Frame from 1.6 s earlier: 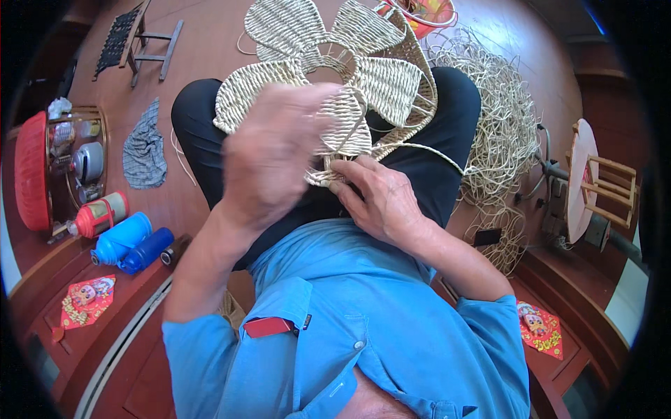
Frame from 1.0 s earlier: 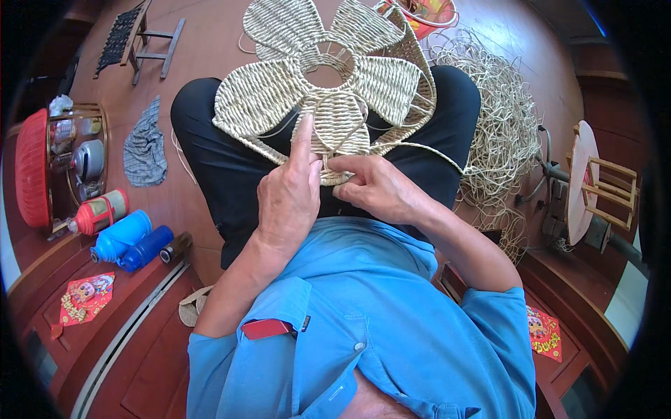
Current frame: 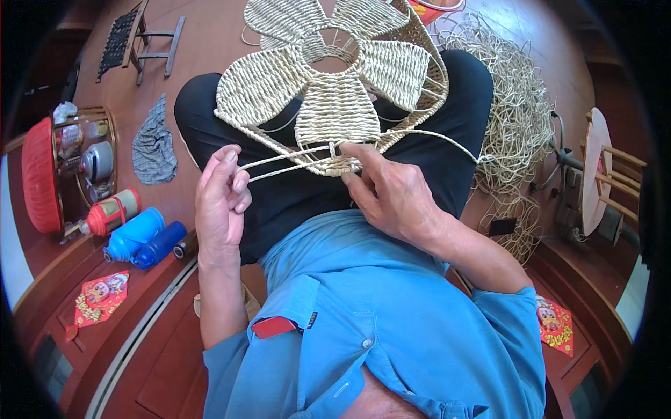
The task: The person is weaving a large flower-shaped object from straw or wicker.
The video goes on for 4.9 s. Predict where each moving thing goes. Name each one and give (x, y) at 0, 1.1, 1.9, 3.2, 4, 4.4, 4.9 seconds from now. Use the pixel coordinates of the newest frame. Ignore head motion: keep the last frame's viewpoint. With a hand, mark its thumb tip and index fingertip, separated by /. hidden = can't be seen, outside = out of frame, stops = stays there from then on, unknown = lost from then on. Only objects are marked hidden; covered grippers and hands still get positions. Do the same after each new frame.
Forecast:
long straw weaving cord: (283, 159) (255, 176) (297, 160) (232, 183) (277, 174) (227, 153) (201, 213)
left hand: (227, 153)/(235, 145) (190, 177)/(192, 162) (300, 165)/(302, 168) (168, 200)/(162, 209) (278, 178)/(271, 169) (172, 171)/(171, 171) (98, 207)/(94, 203)
right hand: (350, 179)/(347, 150) (319, 163)/(326, 165) (321, 165)/(331, 165) (317, 162)/(323, 163) stops

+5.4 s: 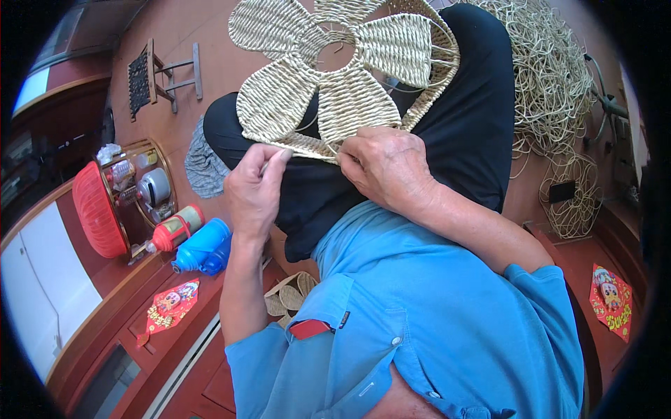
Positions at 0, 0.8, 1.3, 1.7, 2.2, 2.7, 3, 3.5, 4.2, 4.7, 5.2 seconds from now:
long straw weaving cord: (299, 154) (329, 156) (329, 156) (347, 158) (412, 94) (383, 114) (373, 114) (367, 117) (498, 92) (518, 87) (470, 93)
left hand: (284, 152)/(284, 156) (328, 157)/(335, 158) (324, 155)/(331, 159) (339, 165)/(338, 155) (363, 146)/(359, 143) (371, 156)/(370, 143) (378, 164)/(371, 140) (370, 168)/(365, 139) (400, 135)/(386, 140) (404, 131)/(386, 140) (404, 127)/(387, 138)
right hand: (345, 155)/(358, 159) (353, 154)/(358, 155) (353, 149)/(359, 148) (363, 152)/(373, 154) (441, 87)/(448, 103) (402, 134)/(405, 127) (390, 131)/(395, 124) (388, 131)/(401, 117) (566, 71)/(578, 77) unknown

